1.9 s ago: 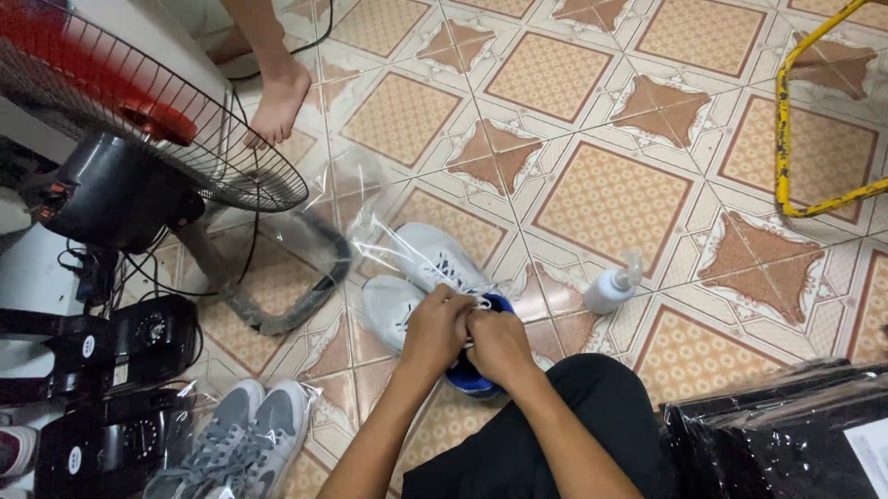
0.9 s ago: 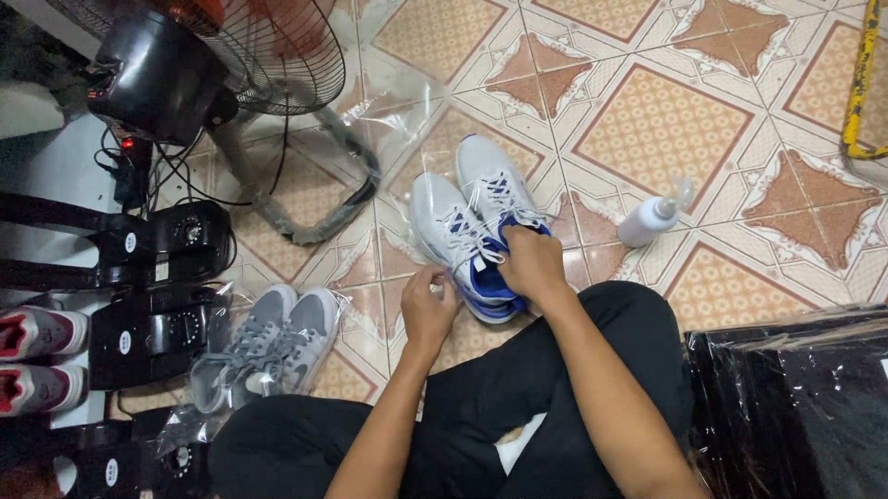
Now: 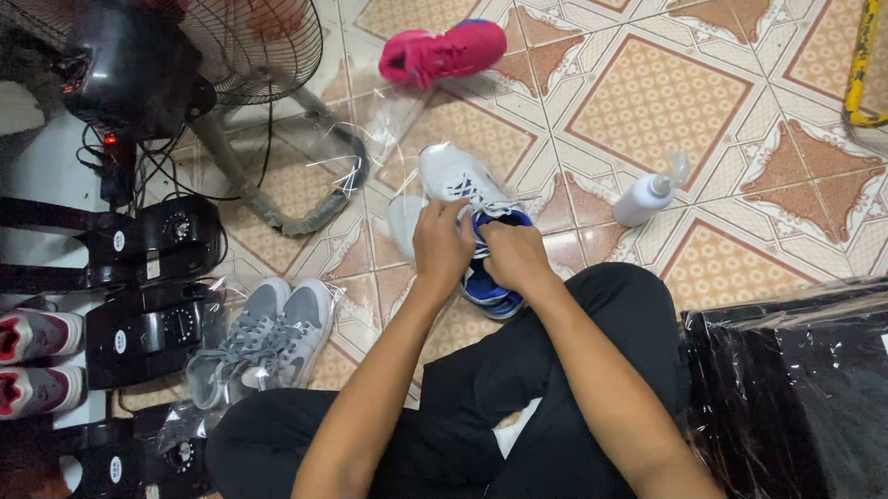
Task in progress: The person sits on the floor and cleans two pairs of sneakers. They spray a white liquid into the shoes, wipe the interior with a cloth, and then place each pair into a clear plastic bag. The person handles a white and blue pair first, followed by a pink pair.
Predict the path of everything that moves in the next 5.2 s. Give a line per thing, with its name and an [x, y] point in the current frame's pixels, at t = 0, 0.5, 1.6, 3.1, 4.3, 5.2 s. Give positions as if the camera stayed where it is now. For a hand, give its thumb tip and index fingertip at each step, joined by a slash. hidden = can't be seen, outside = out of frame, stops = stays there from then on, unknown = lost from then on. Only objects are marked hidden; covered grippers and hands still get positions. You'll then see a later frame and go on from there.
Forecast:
pair of white and blue sneakers: [458, 222] [442, 222] [447, 225] [439, 227] [464, 258] [431, 321]
clear plastic bag: [405, 159] [402, 153] [386, 175] [378, 177] [471, 290] [423, 309]
left hand: [466, 213]/[468, 202] [519, 226]/[522, 226] [424, 290]/[412, 263] [422, 295]/[420, 289] [363, 305]/[375, 302] [259, 321]/[269, 320]
right hand: [499, 252]/[486, 238] [481, 258]/[478, 255] [464, 257]/[469, 234] [502, 221]/[490, 208] [566, 196]/[578, 230] [595, 156]/[595, 199]

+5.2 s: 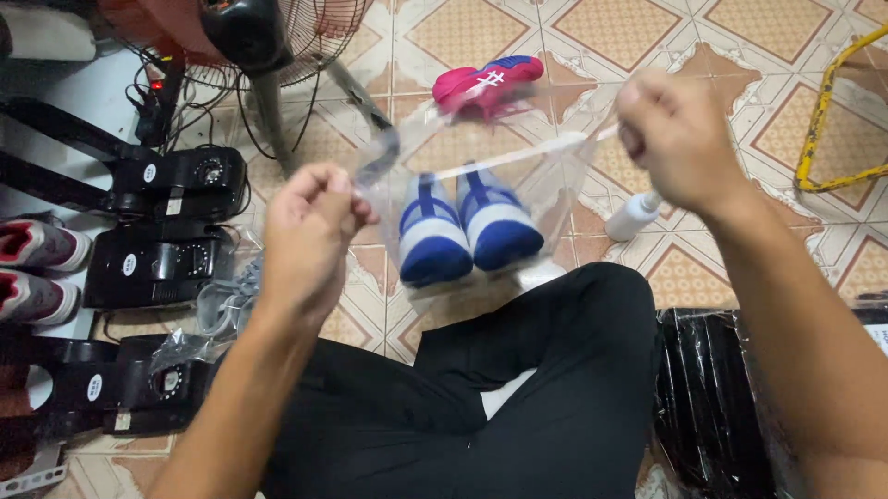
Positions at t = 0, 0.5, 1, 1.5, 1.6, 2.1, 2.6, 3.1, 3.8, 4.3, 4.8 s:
pair of white and blue sneakers: [468, 229] [465, 173] [483, 272] [482, 283] [482, 283] [471, 262] [468, 241] [475, 346] [457, 321] [455, 316] [457, 298]
clear plastic bag: [475, 201] [470, 145] [519, 305] [515, 369] [515, 369] [510, 321] [508, 313] [488, 377] [484, 381] [493, 381] [468, 323]
left hand: [346, 180]/[355, 180] [344, 148]/[349, 150] [408, 358]/[410, 360] [408, 362]/[420, 356] [439, 325]/[427, 336] [460, 256]/[463, 278] [457, 255]/[451, 265] [420, 307]/[467, 343] [414, 329]/[431, 387] [473, 427]/[437, 375] [384, 318]/[379, 305]
right hand: [626, 97]/[621, 129] [630, 59]/[631, 106] [662, 352]/[664, 377] [670, 320]/[647, 334] [616, 280]/[601, 290] [488, 216]/[506, 243] [508, 225]/[504, 237] [535, 345]/[527, 296] [529, 400]/[503, 348] [523, 370]/[515, 361] [537, 303]/[523, 292]

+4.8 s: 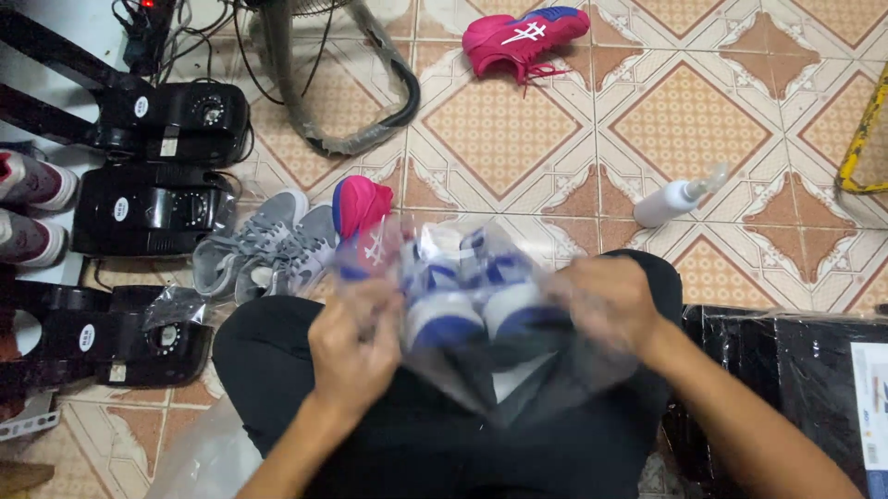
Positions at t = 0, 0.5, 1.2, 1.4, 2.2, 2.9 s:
pair of white and blue sneakers: [476, 291] [466, 235] [473, 285] [472, 292] [490, 316] [495, 323]
clear plastic bag: [486, 319] [467, 230] [484, 310] [482, 314] [500, 324] [496, 323]
left hand: [394, 306]/[391, 293] [387, 199]/[387, 171] [417, 351]/[417, 347] [422, 373]/[420, 367] [448, 392]/[424, 361] [436, 391]/[428, 361]
right hand: [560, 302]/[546, 288] [528, 201]/[528, 197] [575, 322]/[554, 321] [577, 362]/[552, 343] [569, 345]/[565, 301] [590, 328]/[554, 311]

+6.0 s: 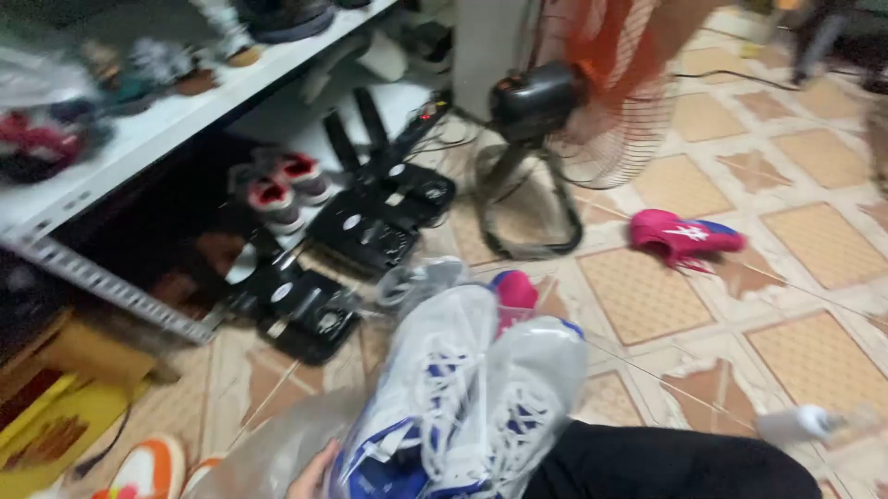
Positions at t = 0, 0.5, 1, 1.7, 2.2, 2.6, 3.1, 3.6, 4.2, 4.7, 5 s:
pair of white and blue sneakers: [465, 402] [399, 426] [326, 453] [304, 437] [335, 407] [367, 377] stops
clear plastic bag: [465, 402] [400, 422] [329, 445] [304, 458] [333, 421] [361, 385] stops
pink sneaker: [683, 236] [683, 236] [683, 236] [683, 236] [683, 236] [683, 236] [683, 236] [683, 236] [675, 234] [671, 258] [644, 314]
pink sneaker: [512, 298] [512, 298] [512, 298] [512, 298] [512, 298] [512, 298] [537, 286] [600, 282] [584, 303] stops

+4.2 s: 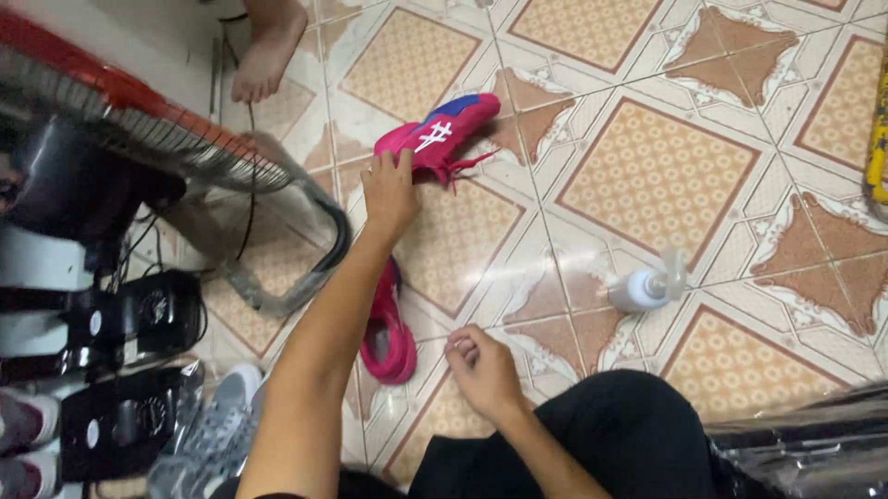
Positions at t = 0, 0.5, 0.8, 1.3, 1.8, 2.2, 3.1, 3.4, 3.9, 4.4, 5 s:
pink sneaker: [434, 136] [454, 160] [460, 253] [461, 292] [461, 290] [463, 288] [462, 284] [466, 286] stops
pink sneaker: [386, 326] [386, 326] [386, 326] [386, 326] [386, 326] [386, 326] [386, 326] [386, 326] [386, 326] [386, 326] [371, 306]
white spray bottle: [642, 288] [642, 288] [642, 288] [654, 286] [587, 336] outside [471, 460] [476, 449] [485, 436] [478, 444] [416, 418]
left hand: [412, 187]/[405, 153] [422, 173]/[414, 168] [446, 271]/[434, 267] [490, 356]/[430, 320] [487, 353]/[435, 320] [480, 343]/[431, 314] [488, 357]/[429, 313] [484, 357]/[432, 314] [489, 355]/[433, 314] [489, 373]/[435, 327] [392, 389]/[380, 339]
right hand: [450, 353]/[448, 347] [459, 340]/[455, 337] [597, 269]/[594, 278] [637, 282]/[696, 251] [582, 288]/[598, 279] [517, 435]/[520, 422] [455, 405]/[459, 397] [457, 390]/[466, 383] [469, 385]/[480, 378] [460, 392]/[478, 357] [387, 380]/[404, 349]

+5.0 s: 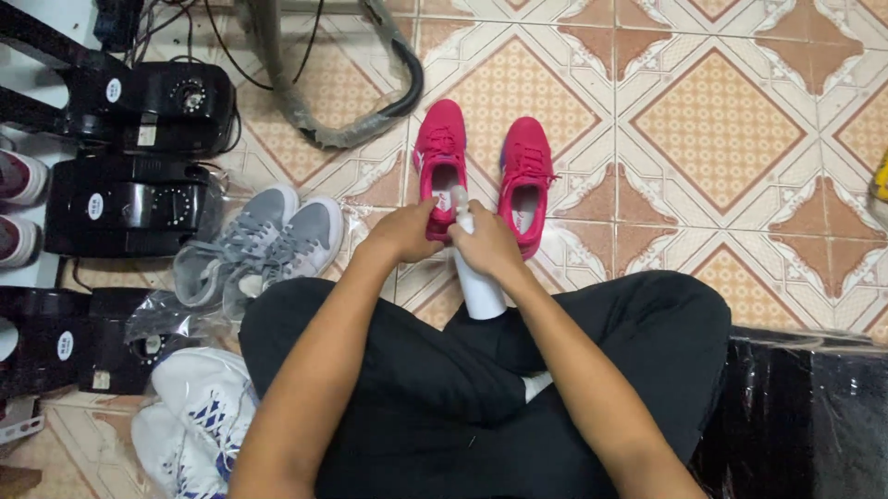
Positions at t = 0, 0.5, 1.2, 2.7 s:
white spray bottle: [475, 265] [483, 255] [611, 181] hidden
left hand: [442, 245]/[434, 201] [439, 240]/[418, 219] [455, 221]/[418, 215] outside
right hand: [452, 228]/[464, 212] [461, 224]/[473, 205] [604, 150]/[614, 139] [513, 223]/[517, 216]

